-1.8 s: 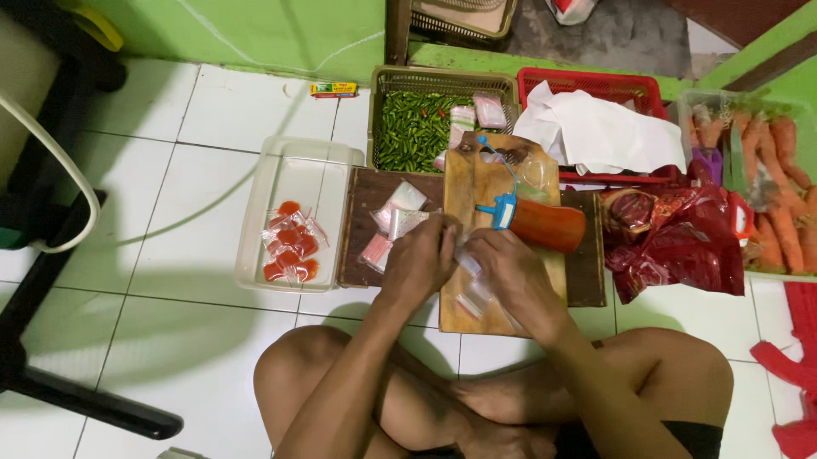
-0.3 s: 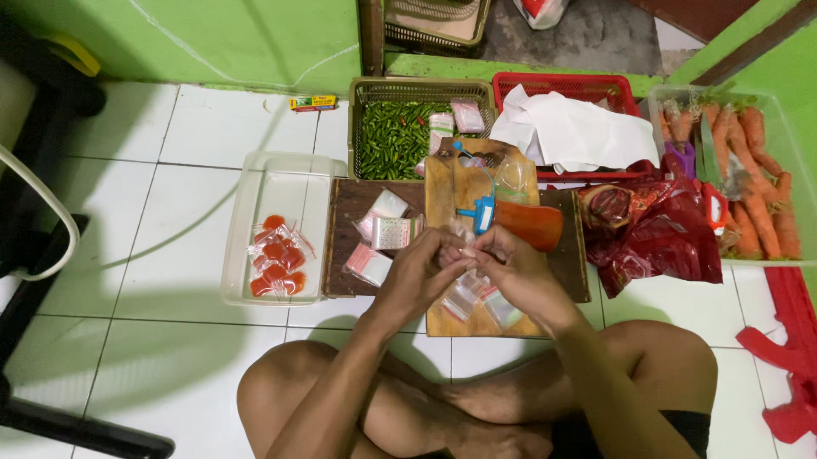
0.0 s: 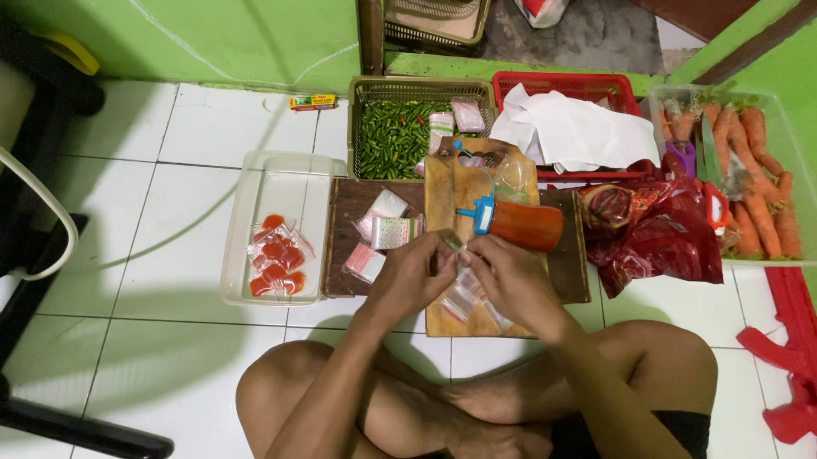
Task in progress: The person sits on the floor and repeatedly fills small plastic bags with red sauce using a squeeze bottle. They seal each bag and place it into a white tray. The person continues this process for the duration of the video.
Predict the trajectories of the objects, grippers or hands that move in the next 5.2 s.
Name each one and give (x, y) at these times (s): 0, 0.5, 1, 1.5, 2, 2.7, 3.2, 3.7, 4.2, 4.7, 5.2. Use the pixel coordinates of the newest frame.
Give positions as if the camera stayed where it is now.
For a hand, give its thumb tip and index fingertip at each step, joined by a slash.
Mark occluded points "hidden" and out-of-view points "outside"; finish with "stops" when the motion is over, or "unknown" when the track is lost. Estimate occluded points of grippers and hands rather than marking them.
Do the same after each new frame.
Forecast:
left hand: (458, 261)/(451, 256) (467, 274)/(472, 241) (471, 274)/(469, 239) (463, 272)/(461, 244) (469, 268)/(467, 240) (452, 257)/(441, 233) (466, 262)/(461, 232) (459, 241)/(464, 240) (452, 241)/(452, 241) (449, 239)/(450, 239) (446, 239)/(436, 212)
right hand: (466, 260)/(464, 256) (475, 261)/(479, 263) (472, 257)/(476, 255) (455, 268)/(456, 261) (461, 256)/(457, 255) (536, 248)/(520, 205) (552, 241)/(515, 204) (524, 213)/(514, 214) (523, 217)/(511, 219) (540, 232)/(514, 220) (490, 239)/(501, 193)

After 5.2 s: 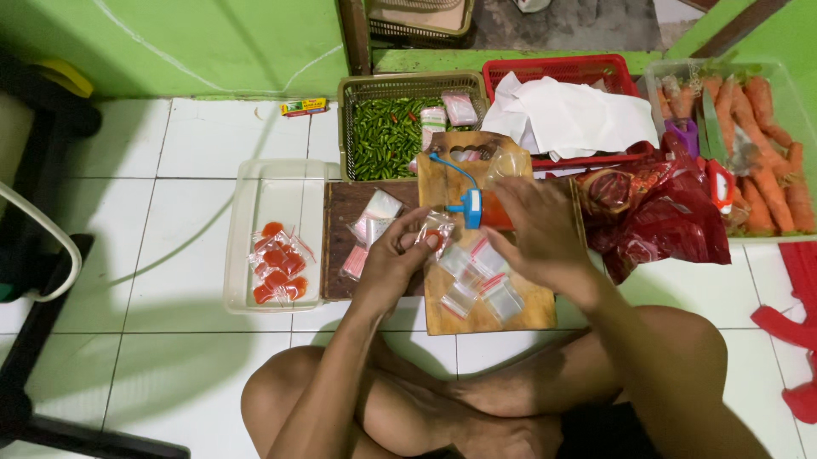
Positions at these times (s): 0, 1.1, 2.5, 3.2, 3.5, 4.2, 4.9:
left hand: (437, 237)/(427, 210) (431, 235)/(441, 230) (427, 240)/(432, 231) (442, 246)/(438, 240) (440, 241)/(423, 217) (448, 271)/(451, 264) (451, 260)/(442, 271)
right hand: (482, 234)/(490, 186) (445, 237)/(447, 229) (451, 262)/(444, 260) (449, 247)/(444, 232) (454, 245)/(457, 244) (473, 257)/(469, 270) (461, 261)/(477, 270)

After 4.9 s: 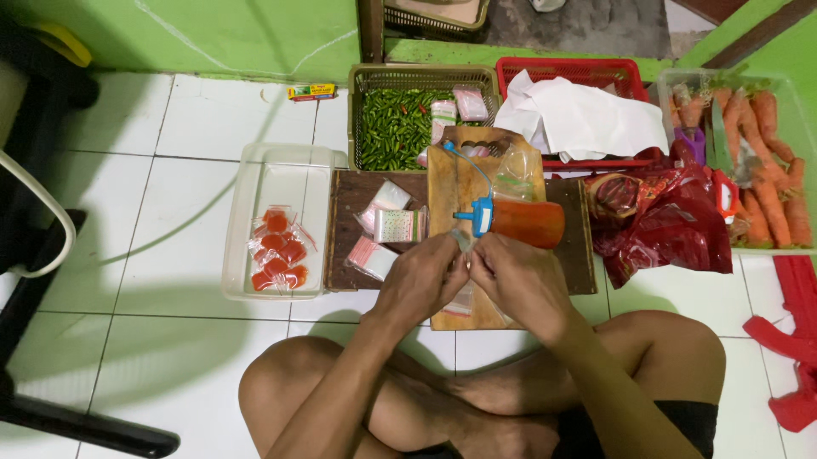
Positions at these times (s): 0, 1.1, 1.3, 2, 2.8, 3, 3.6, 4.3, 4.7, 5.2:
red sauce squeeze bottle with blue cap: (520, 221) (520, 221) (520, 221) (518, 214) (496, 227) (496, 227) (495, 227) (496, 230) (516, 221) (522, 225)
small clear zip bag: (462, 245) (455, 254) (456, 255) (442, 239) (444, 259) (444, 262) (444, 261) (443, 262) (436, 239) (454, 241)
left hand: (463, 256)/(454, 266) (462, 262)/(460, 239) (470, 264)/(469, 234) (444, 246)/(436, 228) (448, 237)/(454, 242) (448, 239)/(454, 243) (451, 237)/(457, 243) (453, 237)/(458, 243) (433, 222)/(437, 217) (456, 239)/(458, 213)
right hand: (473, 257)/(488, 268) (457, 268)/(459, 255) (467, 256)/(467, 257) (525, 236)/(516, 193) (521, 213)/(503, 215) (518, 210)/(498, 208) (516, 213)/(504, 212) (533, 223)/(507, 223) (511, 247)/(506, 202) (470, 230)/(468, 222)

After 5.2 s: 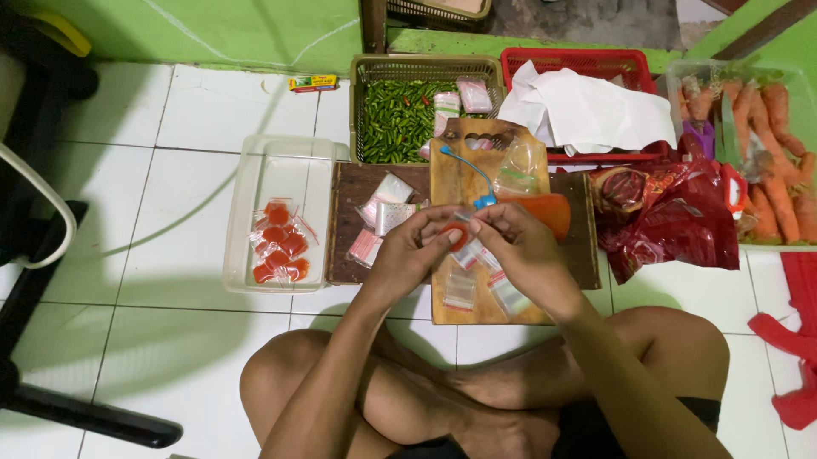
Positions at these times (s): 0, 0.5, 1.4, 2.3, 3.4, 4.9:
left hand: (459, 232)/(461, 205) (450, 223)/(460, 216) (444, 222)/(456, 218) (389, 222)/(390, 207) (459, 244)/(456, 233) (467, 254)/(458, 226)
right hand: (473, 222)/(471, 215) (472, 228)/(477, 224) (466, 228)/(465, 219) (405, 207)/(398, 194) (471, 238)/(459, 224) (474, 244)/(473, 235)

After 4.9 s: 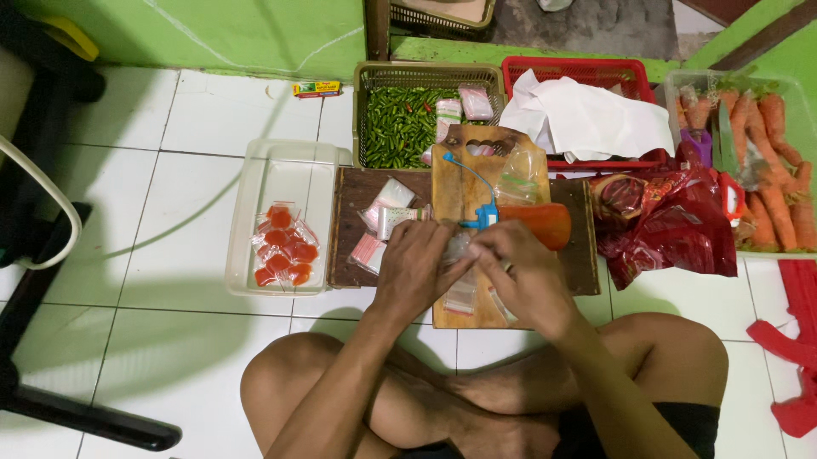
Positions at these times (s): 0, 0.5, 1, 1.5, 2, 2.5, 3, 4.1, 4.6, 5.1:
red sauce squeeze bottle with blue cap: (526, 224) (522, 222) (499, 222) (502, 228) (500, 219) (500, 216) (508, 215) (527, 221) stops
left hand: (467, 259)/(458, 231) (455, 249)/(437, 227) (471, 265)/(455, 237) (450, 240)/(456, 243) (472, 264)/(460, 228) (470, 253)/(460, 233) (469, 251)/(461, 223) (457, 237)/(459, 226) (452, 229)/(460, 223) (449, 232)/(457, 225)
right hand: (474, 248)/(473, 240) (526, 243)/(520, 203) (535, 223)/(499, 200) (542, 215)/(515, 214) (527, 205)/(501, 197) (520, 199)/(503, 197) (537, 210)/(511, 194) (469, 238)/(469, 230) (474, 233)/(472, 231) (467, 238)/(469, 231)

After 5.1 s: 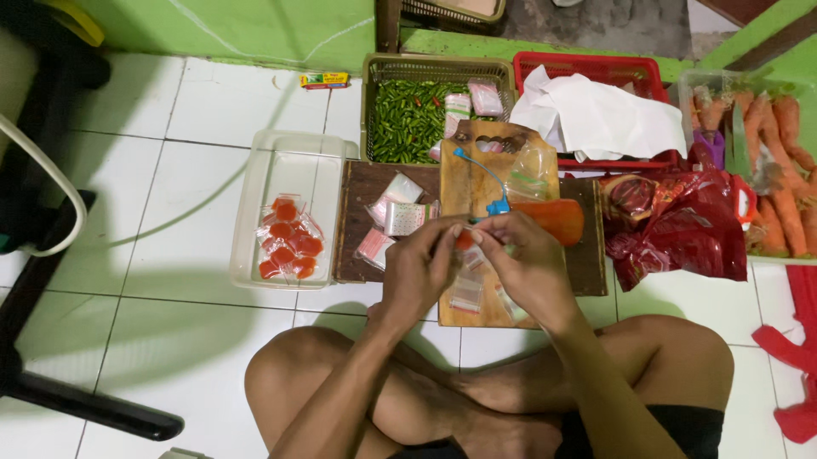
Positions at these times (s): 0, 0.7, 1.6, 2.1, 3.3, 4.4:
small clear zip bag: (465, 238) (290, 188) stops
left hand: (458, 229)/(466, 222) (358, 211)/(358, 215) (471, 244)/(483, 232) (472, 233)/(462, 209) (471, 262)/(460, 265) (482, 256)/(478, 231)
right hand: (475, 236)/(477, 229) (372, 209)/(356, 182) (490, 241)/(484, 258) (478, 252)/(472, 248) (483, 258)/(495, 264) (484, 258)/(480, 240)

